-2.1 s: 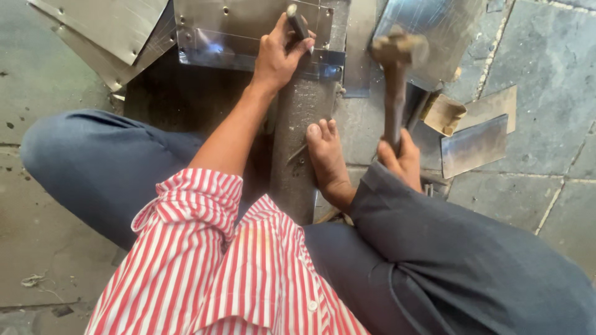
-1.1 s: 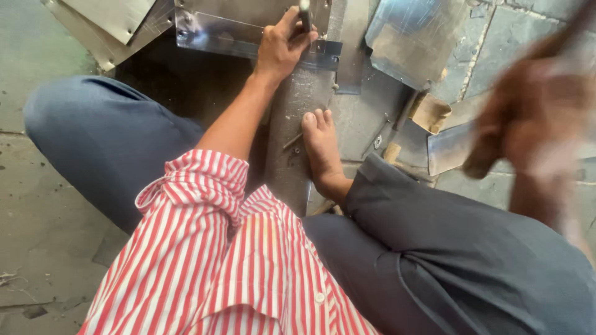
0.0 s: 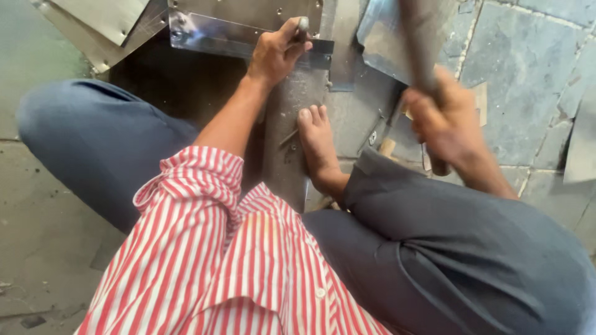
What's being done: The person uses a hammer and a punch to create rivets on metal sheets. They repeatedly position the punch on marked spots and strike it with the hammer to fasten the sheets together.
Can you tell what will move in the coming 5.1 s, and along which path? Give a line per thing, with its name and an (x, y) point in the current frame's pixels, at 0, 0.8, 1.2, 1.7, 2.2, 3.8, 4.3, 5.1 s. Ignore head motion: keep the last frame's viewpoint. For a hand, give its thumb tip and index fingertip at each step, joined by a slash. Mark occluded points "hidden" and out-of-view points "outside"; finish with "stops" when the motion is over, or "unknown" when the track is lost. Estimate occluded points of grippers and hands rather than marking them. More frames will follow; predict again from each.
metal hammer with wooden handle: (419, 56) (365, 107) (332, 91) (342, 89) (342, 89) (360, 115) (366, 112) (345, 100)
steel punch: (302, 30) (281, 18) (281, 16) (274, 10) (271, 13) (239, 10) (272, 2) outside
notched metal sheet with scribed lines and holes: (248, 19) (248, 19) (258, 15) (250, 12) (257, 5) outside (272, 5) (245, 17)
left hand: (312, 52)/(306, 32) (291, 24)/(287, 11) (286, 19)/(285, 7) (282, 11)/(281, 2) (282, 6)/(285, 14) outside unknown
right hand: (426, 104)/(429, 107) (362, 141)/(372, 135) (345, 92)/(354, 77) (292, 50)/(301, 47) (316, 39)/(311, 31) (376, 121)/(361, 139) (351, 140)/(355, 141) (339, 132)/(346, 130)

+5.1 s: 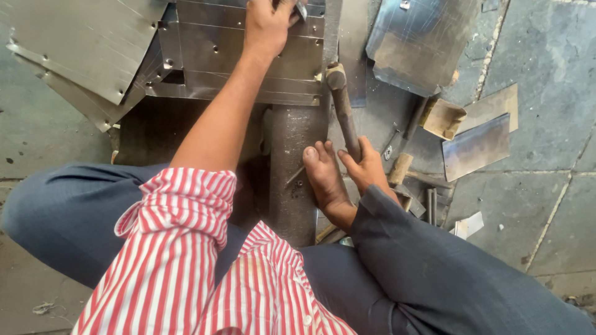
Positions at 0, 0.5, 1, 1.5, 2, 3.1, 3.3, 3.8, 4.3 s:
metal hammer with wooden handle: (345, 116) (362, 105) (352, 76) (534, 102) (550, 120) outside outside (365, 77) (344, 127)
steel punch: (300, 9) (296, 12) (301, 13) (295, 8) (300, 12) (300, 12) (297, 13) (288, 7) (288, 1)
left hand: outside outside/(294, 1) (302, 13)/(298, 3) (305, 11)/(299, 1) (308, 19)/outside (308, 21)/(300, 1) (308, 20)/(300, 5) (299, 15)/(295, 7) (304, 8)/(288, 3)
right hand: (339, 151)/(347, 148) (356, 145)/(361, 144) (373, 105)/(381, 94) (443, 107)/(444, 91) (476, 96)/(471, 92) (304, 148)/(306, 143) (306, 148)/(306, 151) (367, 128)/(375, 129) (351, 161)/(363, 152)

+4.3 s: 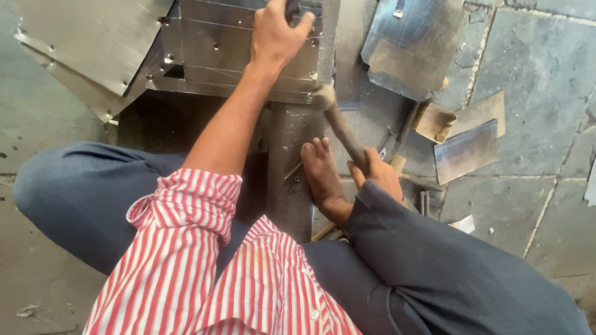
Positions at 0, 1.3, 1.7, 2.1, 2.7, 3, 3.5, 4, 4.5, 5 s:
metal hammer with wooden handle: (343, 133) (336, 126) (336, 121) (350, 116) (406, 92) (517, 164) (425, 86) (352, 103) (411, 127) (509, 110)
steel punch: (292, 11) (353, 6) (288, 55) (282, 54) (283, 52) (292, 62) (282, 58) (291, 69) (297, 68) (290, 69)
left hand: (308, 18)/(292, 12) (360, 17)/(342, 6) (290, 60)/(287, 43) (295, 64)/(289, 53) (300, 62)/(288, 52) (304, 70)/(293, 50) (295, 64)/(287, 57) (300, 74)/(292, 59) (302, 73)/(294, 59) (305, 76)/(293, 61)
right hand: (349, 165)/(360, 157) (337, 160)/(342, 156) (336, 156)/(342, 151) (345, 150)/(350, 148) (393, 130)/(395, 128) (464, 131)/(462, 120) (424, 127)/(419, 137) (366, 136)/(374, 137) (391, 140)/(385, 135) (486, 115)/(471, 120)

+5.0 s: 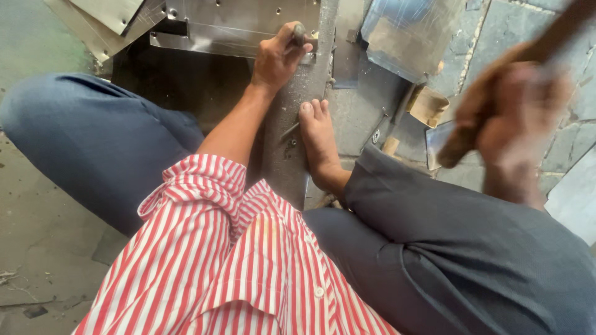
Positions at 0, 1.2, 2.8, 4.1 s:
metal hammer with wooden handle: (526, 70) (366, 129) (363, 139) (363, 139)
steel punch: (298, 36) (297, 36) (295, 131) (295, 139)
notched metal sheet with scribed lines and holes: (237, 20) (237, 20) outside (214, 13)
wooden mallet: (389, 146) (389, 146) (389, 146) (409, 94)
left hand: (313, 45)/(302, 28) (306, 43)/(303, 30) (227, 43)/(223, 45) (231, 46)/(236, 46)
right hand: (504, 73)/(487, 81) (309, 125)/(309, 116) (282, 129)/(284, 126) (362, 124)/(359, 133)

